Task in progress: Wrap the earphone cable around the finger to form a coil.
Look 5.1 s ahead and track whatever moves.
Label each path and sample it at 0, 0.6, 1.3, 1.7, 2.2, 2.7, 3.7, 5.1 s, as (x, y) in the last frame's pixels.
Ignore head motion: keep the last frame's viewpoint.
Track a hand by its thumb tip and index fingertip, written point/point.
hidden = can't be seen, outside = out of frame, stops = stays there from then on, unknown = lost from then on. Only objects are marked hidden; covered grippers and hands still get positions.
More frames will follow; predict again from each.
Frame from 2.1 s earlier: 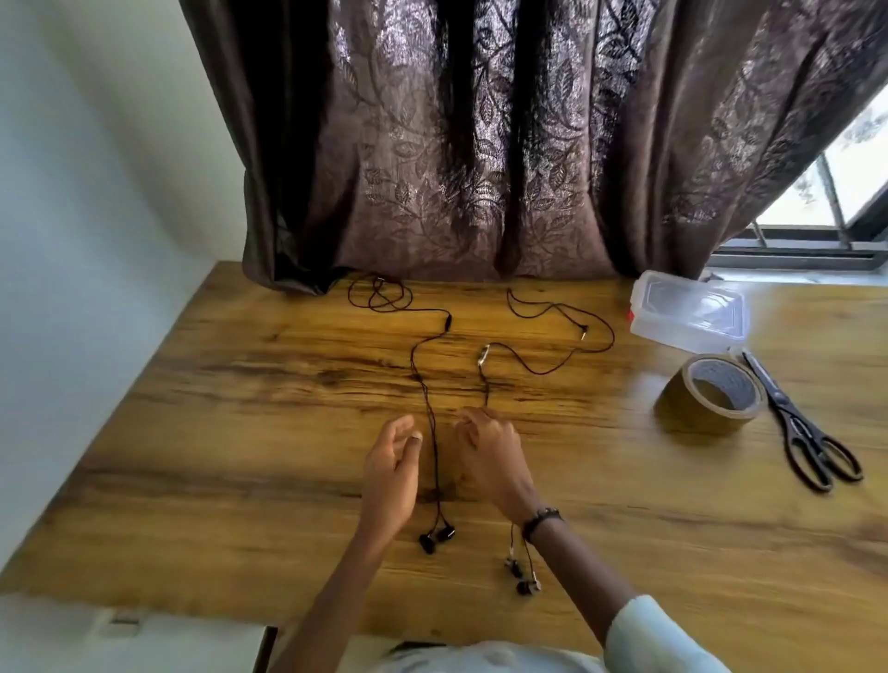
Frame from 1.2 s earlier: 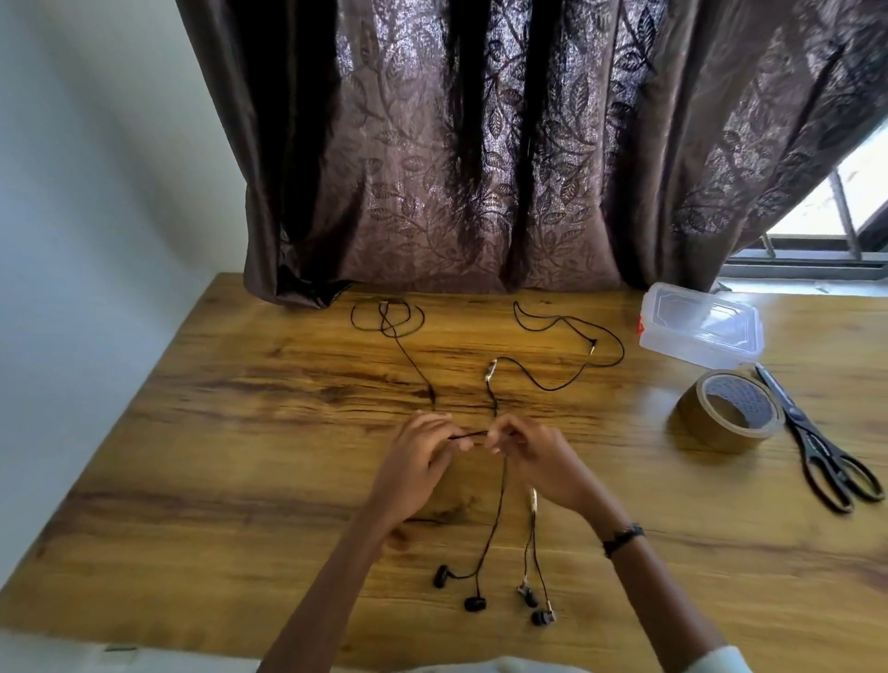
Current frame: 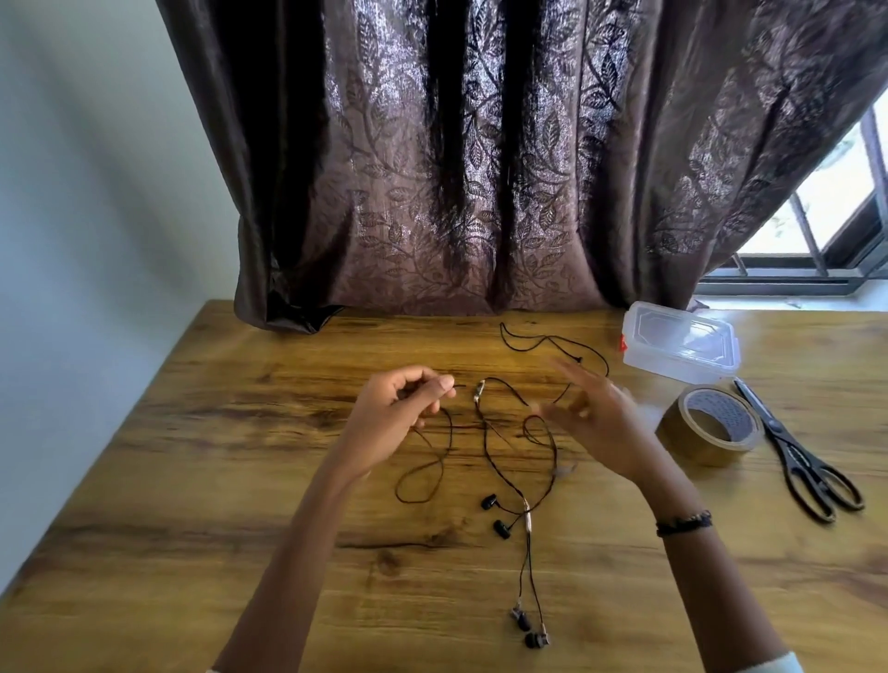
all-black wired earphones: (511, 400) (606, 363) (579, 367) (538, 379) (514, 358) (502, 350) (455, 269) (449, 267)
left hand: (448, 383)/(454, 396) (439, 314)/(455, 331) (450, 281)/(473, 294) (450, 277)/(473, 289) (460, 278)/(496, 292) (459, 262)/(496, 258) (460, 268)/(473, 212) (449, 241)/(466, 195)
right hand: (532, 409)/(545, 354) (632, 288)/(630, 279) (604, 243)/(600, 231) (546, 223)/(527, 220) (491, 270)/(465, 272) (480, 261)/(468, 281) (492, 250)/(472, 263) (468, 316)/(457, 332)

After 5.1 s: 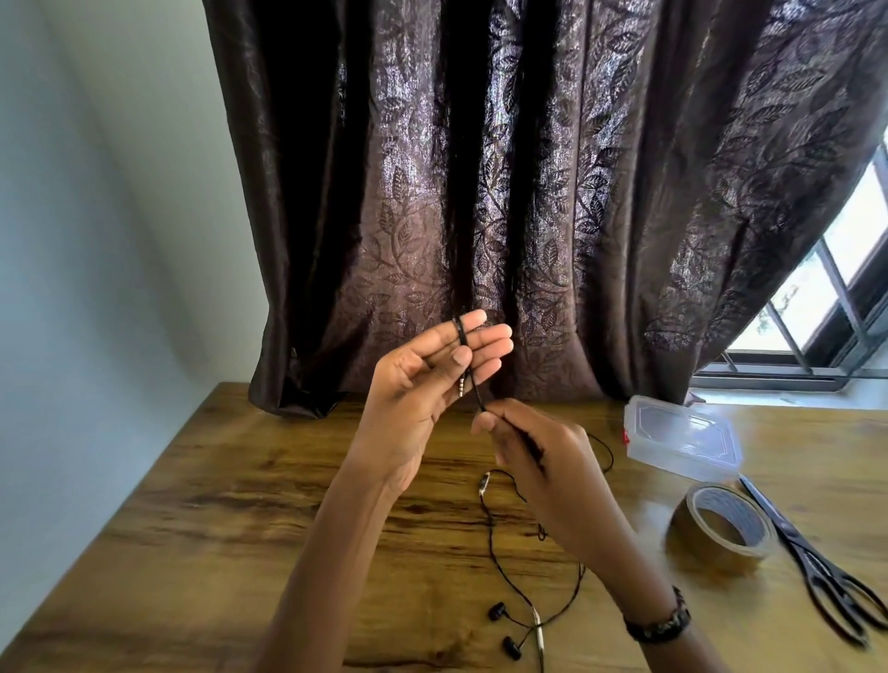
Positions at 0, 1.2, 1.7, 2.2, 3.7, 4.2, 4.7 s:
all-black wired earphones: (472, 377) (492, 383) (484, 368) (489, 372) (483, 372) (503, 394) (504, 390)
left hand: (470, 352)/(484, 313) (492, 389)/(529, 368) (484, 369)/(505, 323) (492, 381)/(508, 335) (482, 363)/(502, 326) (501, 397)/(525, 363) (500, 393)/(540, 376)
right hand: (485, 418)/(474, 432) (511, 332)/(497, 341) (497, 406)/(489, 429) (507, 405)/(494, 412) (485, 439)/(478, 466) (529, 389)/(525, 402) (532, 347)/(522, 361)

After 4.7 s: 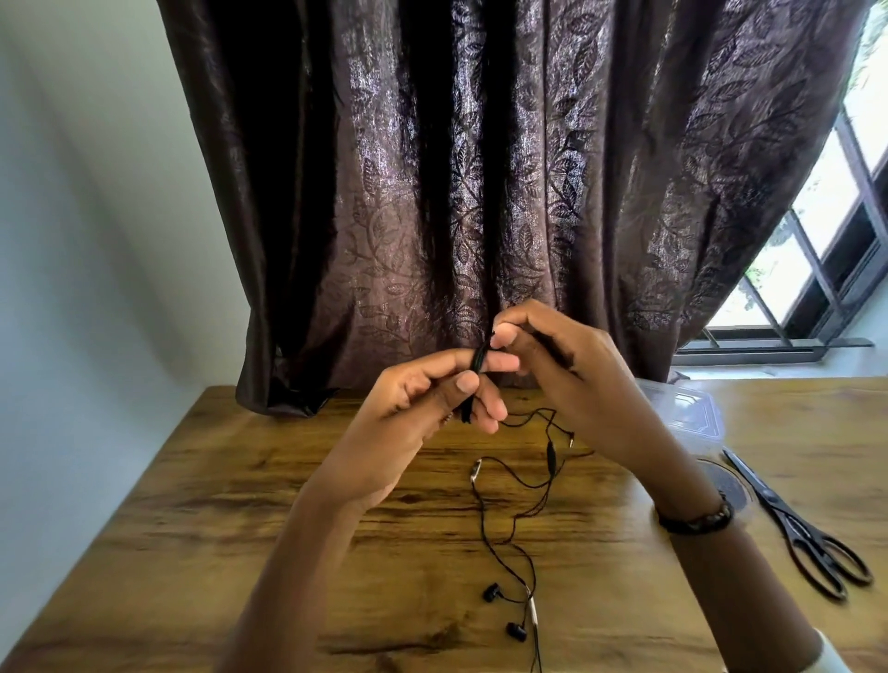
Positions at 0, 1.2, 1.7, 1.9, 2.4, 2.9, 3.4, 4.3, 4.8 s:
all-black wired earphones: (477, 372) (479, 379) (476, 371) (469, 359) (449, 339) (473, 375) (469, 379) (445, 353) (476, 397)
left hand: (472, 374)/(512, 356) (476, 379)/(508, 359) (471, 367)/(516, 360) (466, 358)/(509, 335) (450, 334)/(460, 290) (473, 382)/(501, 350) (464, 386)/(503, 376) (447, 345)/(457, 307) (471, 394)/(499, 419)
right hand: (503, 328)/(494, 343) (506, 351)/(505, 372) (504, 332)/(500, 353) (494, 350)/(477, 371) (467, 413)/(459, 435) (489, 369)/(488, 388) (489, 333)/(486, 351) (455, 421)/(450, 441) (502, 353)/(502, 375)

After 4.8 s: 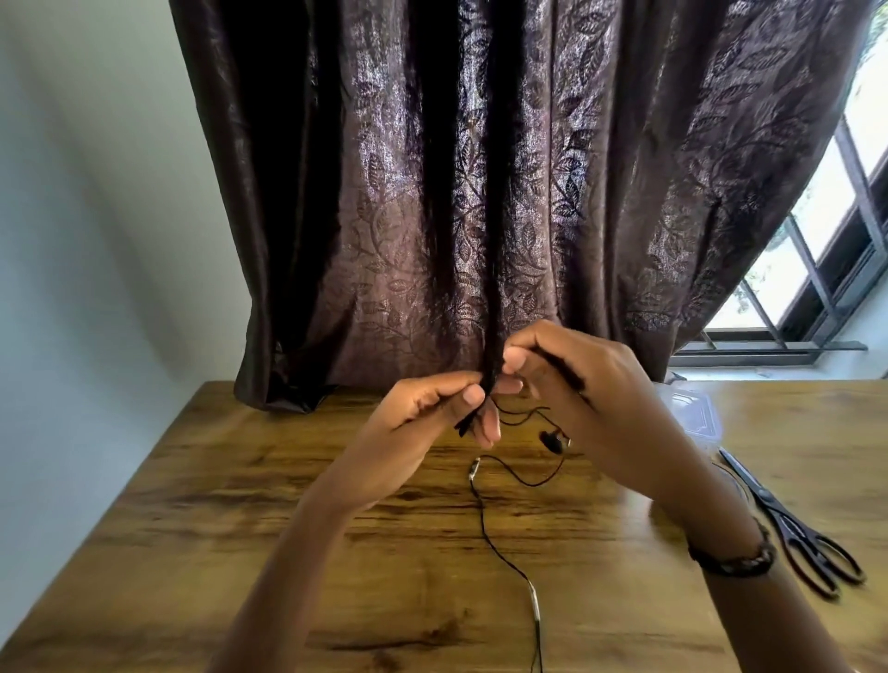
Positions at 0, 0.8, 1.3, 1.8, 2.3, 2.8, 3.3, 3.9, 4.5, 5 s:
all-black wired earphones: (483, 393) (481, 371) (461, 392) (481, 403) (474, 428) (482, 438) (488, 442) (492, 424) (491, 417) (485, 412)
left hand: (478, 390)/(505, 415) (462, 350)/(497, 328) (465, 354)/(477, 335) (485, 380)/(498, 406) (490, 400)/(505, 419) (497, 406)/(511, 440) (504, 402)/(507, 441) (494, 377)/(498, 422) (492, 366)/(489, 411) (486, 360)/(480, 409)
right hand: (510, 349)/(509, 372) (480, 408)/(477, 428) (464, 451)/(452, 449) (486, 416)/(473, 399) (491, 412)/(480, 404) (502, 408)/(493, 401) (505, 394)/(493, 388) (513, 396)/(493, 381) (525, 390)/(491, 375) (520, 412)/(490, 380)

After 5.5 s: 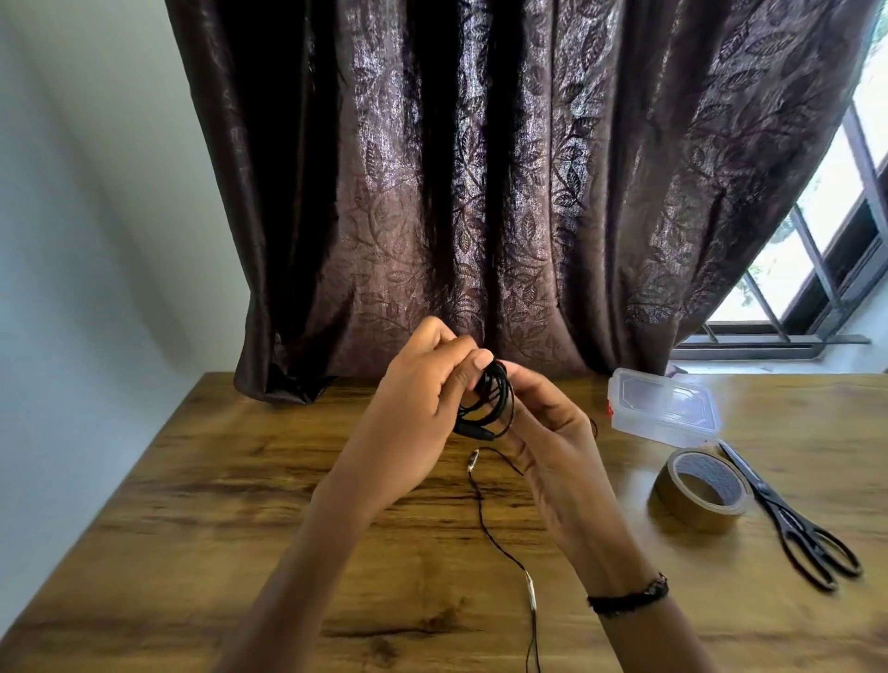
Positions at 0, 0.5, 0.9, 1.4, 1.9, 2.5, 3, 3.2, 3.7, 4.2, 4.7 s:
all-black wired earphones: (486, 401) (484, 396) (485, 398) (489, 410) (476, 396) (470, 392) (479, 390) (490, 392) (481, 400) (469, 406) (465, 429)
left hand: (487, 351)/(477, 385) (479, 350)/(469, 361) (481, 347)/(475, 385) (486, 357)/(485, 400) (454, 349)/(474, 391) (447, 343)/(467, 392) (451, 347)/(472, 393) (463, 346)/(484, 392) (460, 354)/(471, 408) (459, 362)/(467, 417) (472, 382)/(469, 433)
right hand: (502, 397)/(484, 369) (493, 403)/(476, 371) (507, 395)/(482, 370) (507, 390)/(469, 386) (501, 405)/(493, 383) (496, 391)/(482, 389) (496, 392)/(498, 376) (505, 393)/(496, 361) (513, 398)/(500, 362) (470, 425)/(485, 389) (497, 414)/(504, 410)

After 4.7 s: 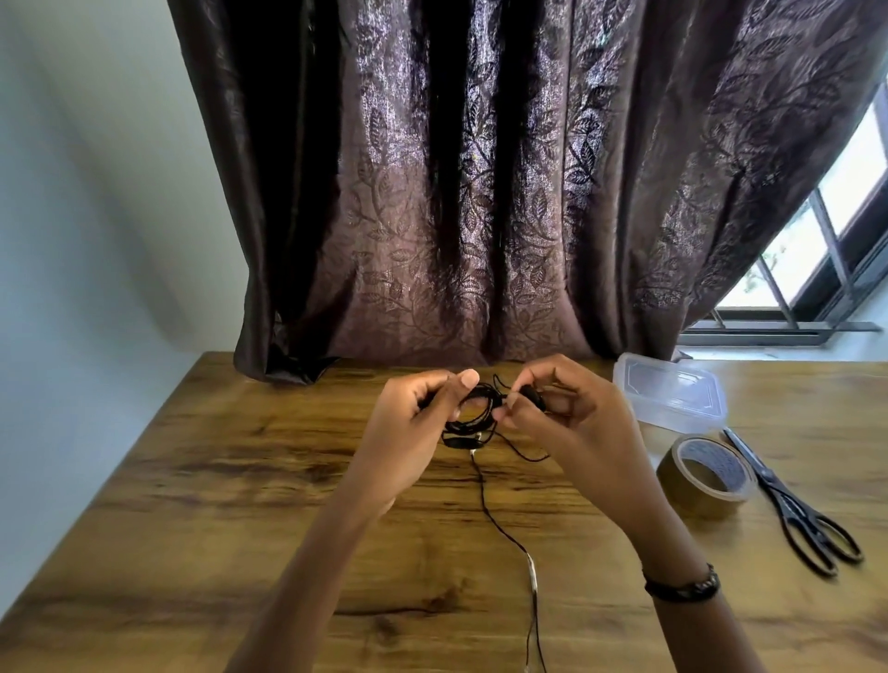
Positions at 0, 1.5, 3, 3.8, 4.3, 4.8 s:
all-black wired earphones: (475, 415) (537, 460) (626, 549) stops
black earphones with silver fittings: (480, 476) (480, 476) (480, 476) (527, 429) (518, 395) (503, 423)
left hand: (481, 365)/(477, 418) (521, 468)/(515, 434) (594, 542)/(588, 534) (508, 426)/(513, 427) (501, 403)/(514, 415) (493, 389)/(509, 384)
right hand: (506, 399)/(513, 395) (540, 454)/(537, 432) (613, 540)/(618, 531) (571, 411)/(569, 407) (511, 413)/(529, 402) (512, 391)/(499, 343)

